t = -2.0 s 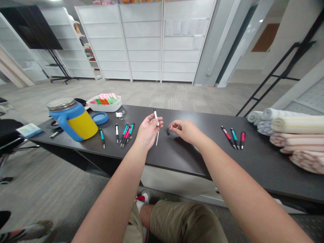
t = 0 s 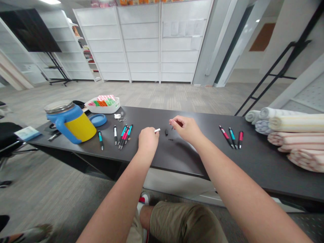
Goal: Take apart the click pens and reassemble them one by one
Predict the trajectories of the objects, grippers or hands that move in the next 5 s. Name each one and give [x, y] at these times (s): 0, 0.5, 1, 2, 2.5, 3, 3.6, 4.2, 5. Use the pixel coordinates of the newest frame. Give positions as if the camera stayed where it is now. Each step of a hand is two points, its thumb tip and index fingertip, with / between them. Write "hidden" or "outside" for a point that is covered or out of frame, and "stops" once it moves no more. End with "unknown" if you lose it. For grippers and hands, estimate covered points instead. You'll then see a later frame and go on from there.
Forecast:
white pen barrel: [156, 131] [146, 122] [158, 124] [163, 126] [164, 126] [159, 124] [160, 123] [165, 125] [167, 127]
thin white ink refill: [156, 134] [156, 128] [170, 120] [169, 122] [169, 122] [163, 116] [161, 115] [169, 120] [170, 122]
small pen spring: [171, 140] [171, 140] [171, 140] [171, 140] [171, 140] [169, 141] [169, 119] [176, 116] [171, 120]
left hand: [159, 132]/[157, 136] [153, 118]/[153, 124] [163, 122]/[162, 126] [166, 127]/[169, 128] [166, 127]/[169, 128] [161, 124]/[163, 124] [162, 124]/[165, 125] [167, 127]/[169, 129] [167, 129]/[170, 131]
right hand: [170, 121]/[171, 126] [168, 127]/[166, 127] [171, 119]/[169, 121] [170, 122]/[170, 122] [171, 123]/[170, 124] [170, 140]/[171, 138] [172, 122]/[170, 120] [177, 114]/[178, 114] [172, 120]/[173, 115]

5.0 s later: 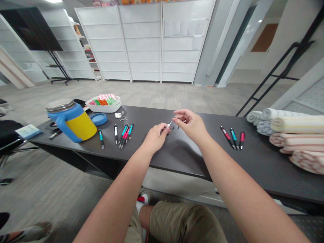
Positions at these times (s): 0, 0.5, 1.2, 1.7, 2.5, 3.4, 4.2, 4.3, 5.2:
white pen barrel: [168, 127] [167, 128] [167, 127] [162, 123] [156, 121] [155, 119] [159, 121] [160, 122] [162, 125]
thin white ink refill: [171, 122] [169, 125] [163, 118] [159, 114] [154, 113] [150, 112] [162, 113] [165, 116] [169, 122]
small pen spring: [173, 120] hidden hidden [159, 112] [154, 111] [149, 110] [163, 111] [167, 114] hidden
black rubber grip sleeve: [167, 132] [167, 132] [167, 132] [167, 132] [171, 122] [172, 136] stops
black pen front tube: [187, 132] [187, 132] [187, 132] [187, 132] [187, 132] [187, 132] [178, 115] [177, 114] [176, 120]
left hand: [168, 129]/[171, 130] [169, 130]/[172, 131] [169, 130]/[172, 131] [163, 123]/[166, 124] [156, 120]/[159, 121] [156, 118]/[160, 119] [161, 123]/[161, 122] [162, 124]/[163, 123] [163, 127]/[164, 126]
right hand: [173, 120]/[174, 115] [170, 125]/[171, 127] [170, 125]/[171, 128] [171, 124]/[170, 123] [171, 127]/[171, 122] [186, 118]/[186, 122] [179, 117]/[178, 115] [178, 116]/[177, 114] [176, 122]/[175, 120]

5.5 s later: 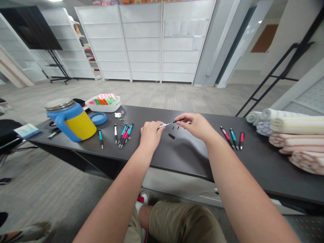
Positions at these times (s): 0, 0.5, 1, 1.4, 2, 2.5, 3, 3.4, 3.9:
black pen front tube: [177, 122] [177, 121] [178, 121] [177, 122] [173, 126] stops
left hand: [163, 128]/[164, 126] [163, 128]/[164, 127] [163, 128]/[164, 126] [163, 128]/[164, 127] [168, 131]/[168, 129] stops
right hand: [177, 124]/[175, 122] [178, 124]/[176, 122] [178, 124]/[177, 121] [177, 125]/[175, 122] [172, 129]/[171, 128] [172, 127]/[172, 130] [172, 126]/[175, 134] [173, 129]/[174, 130] [172, 130]/[173, 130]

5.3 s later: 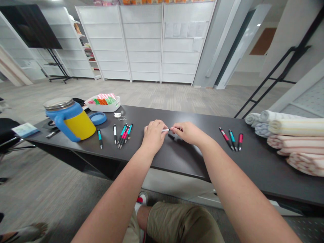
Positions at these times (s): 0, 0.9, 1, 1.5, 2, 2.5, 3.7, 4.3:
white pen barrel: [165, 130] [166, 128] [164, 127] [160, 126] [162, 127] [163, 130] stops
black rubber grip sleeve: [171, 136] [171, 136] [171, 136] [176, 122] [175, 123] [170, 127] stops
black pen front tube: [171, 130] [171, 127] [171, 125] [166, 123] [168, 125] hidden hidden hidden
left hand: [167, 132]/[167, 130] [168, 130]/[168, 130] [166, 129]/[166, 128] [162, 128]/[162, 126] [163, 129]/[164, 127] [166, 131]/[169, 130] stops
right hand: [172, 129]/[174, 134] [171, 128]/[175, 133] [170, 130]/[174, 131] [176, 124]/[176, 124] [174, 125]/[173, 124] [173, 128]/[172, 127] [177, 125]/[185, 120] [176, 127]/[185, 120]

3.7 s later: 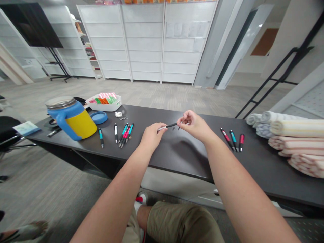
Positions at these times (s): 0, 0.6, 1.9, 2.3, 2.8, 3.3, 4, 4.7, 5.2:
small metal pen tip: [174, 128] [174, 128] [174, 128] [174, 128] [174, 125] [174, 120] [173, 125] hidden hidden
right hand: [178, 125]/[187, 120] [177, 127]/[186, 120] [181, 120]/[186, 119] [178, 128]/[177, 124] unknown

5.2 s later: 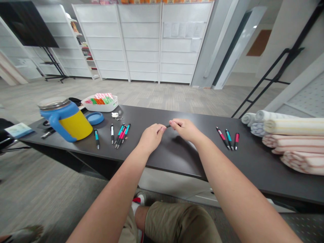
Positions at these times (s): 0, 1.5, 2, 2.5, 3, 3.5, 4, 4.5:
white pen barrel: [162, 128] [155, 124] stops
black rubber grip sleeve: [168, 126] [147, 120] stops
small black pen end cap: hidden [165, 129] [165, 123] stops
left hand: [165, 129]/[166, 130] [152, 120]/[151, 123] [149, 121]/[149, 122] stops
right hand: [170, 123]/[177, 130] [172, 125]/[172, 125] [167, 126]/[167, 124] [166, 123]/[168, 124] [167, 121]/[168, 127] [167, 124]/[168, 130] stops

